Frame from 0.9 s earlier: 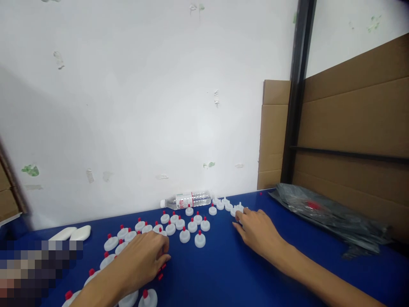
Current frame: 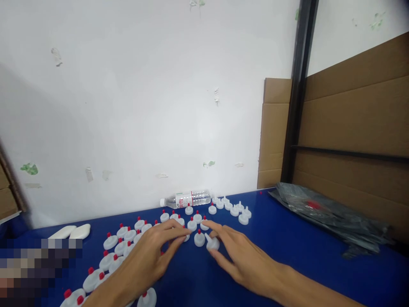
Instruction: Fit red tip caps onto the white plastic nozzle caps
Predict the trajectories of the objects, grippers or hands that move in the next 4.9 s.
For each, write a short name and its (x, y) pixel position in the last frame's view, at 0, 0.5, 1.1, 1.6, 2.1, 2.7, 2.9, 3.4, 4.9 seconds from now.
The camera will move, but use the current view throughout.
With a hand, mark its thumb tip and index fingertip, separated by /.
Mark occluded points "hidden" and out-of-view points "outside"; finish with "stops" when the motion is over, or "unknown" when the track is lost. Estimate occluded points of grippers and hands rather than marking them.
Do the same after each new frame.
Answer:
white plastic nozzle cap: (213, 244) (210, 251) (209, 253) (209, 262) (223, 226) (224, 228) (208, 213) stops
white plastic nozzle cap: (243, 219) (243, 219) (243, 219) (243, 219) hidden hidden hidden (240, 224) (211, 249)
small red tip cap: hidden (197, 247) (196, 251) (208, 233) (216, 220) (224, 220) (208, 206) stops
left hand: (183, 236)/(193, 239) (196, 248)/(204, 249) (182, 251)/(199, 257) (189, 255)/(196, 271) (162, 234)/(160, 250) (163, 250)/(159, 262) (161, 254)/(158, 267) (158, 253)/(161, 264) (182, 250)/(200, 247)
right hand: (213, 253)/(202, 223) (211, 266)/(199, 233) (213, 265)/(200, 236) (213, 271)/(197, 254) (219, 234)/(218, 231) (222, 225)/(229, 233) (225, 223)/(222, 221) (240, 219)/(235, 214) (214, 261)/(200, 239)

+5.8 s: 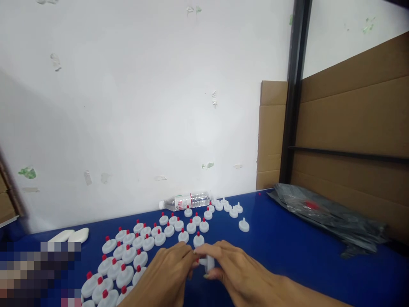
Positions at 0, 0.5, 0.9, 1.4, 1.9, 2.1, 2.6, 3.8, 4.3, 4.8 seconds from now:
white plastic nozzle cap: (208, 263) (212, 251) (223, 229) (217, 212) stops
white plastic nozzle cap: (243, 225) (243, 225) (240, 226) (236, 228) (233, 229) (220, 238) (213, 241) (209, 263) (204, 261) (221, 231)
small red tip cap: hidden (202, 245) (220, 222) (216, 206) stops
left hand: (183, 268)/(194, 275) (178, 241)/(180, 253) (159, 255)/(161, 261) (157, 258)/(157, 264) (155, 259)/(156, 267) (153, 260)/(157, 263) (168, 242)/(174, 250) (197, 258)/(197, 273) (194, 254)/(192, 266) (154, 276)/(160, 264)
right hand: (215, 276)/(194, 254) (210, 258)/(207, 256) (223, 231)/(225, 230) (226, 224)/(223, 223) (232, 233)/(228, 227) (220, 243)/(211, 230) (213, 251)/(206, 235) (208, 279)/(210, 270) (202, 273)/(202, 272) (219, 236)/(225, 237)

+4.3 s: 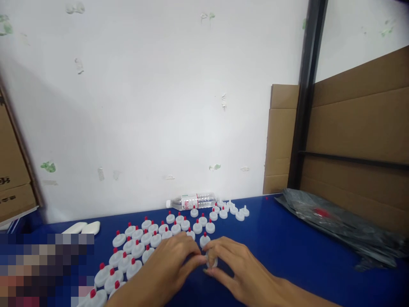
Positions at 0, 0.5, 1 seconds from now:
white plastic nozzle cap: (212, 260) (228, 232) (222, 226)
small red tip cap: hidden (221, 228) (223, 220)
left hand: (201, 253)/(199, 264) (162, 271)/(168, 260) (147, 276)/(164, 264)
right hand: (210, 272)/(210, 270) (225, 237)/(231, 239) (225, 232)/(228, 235)

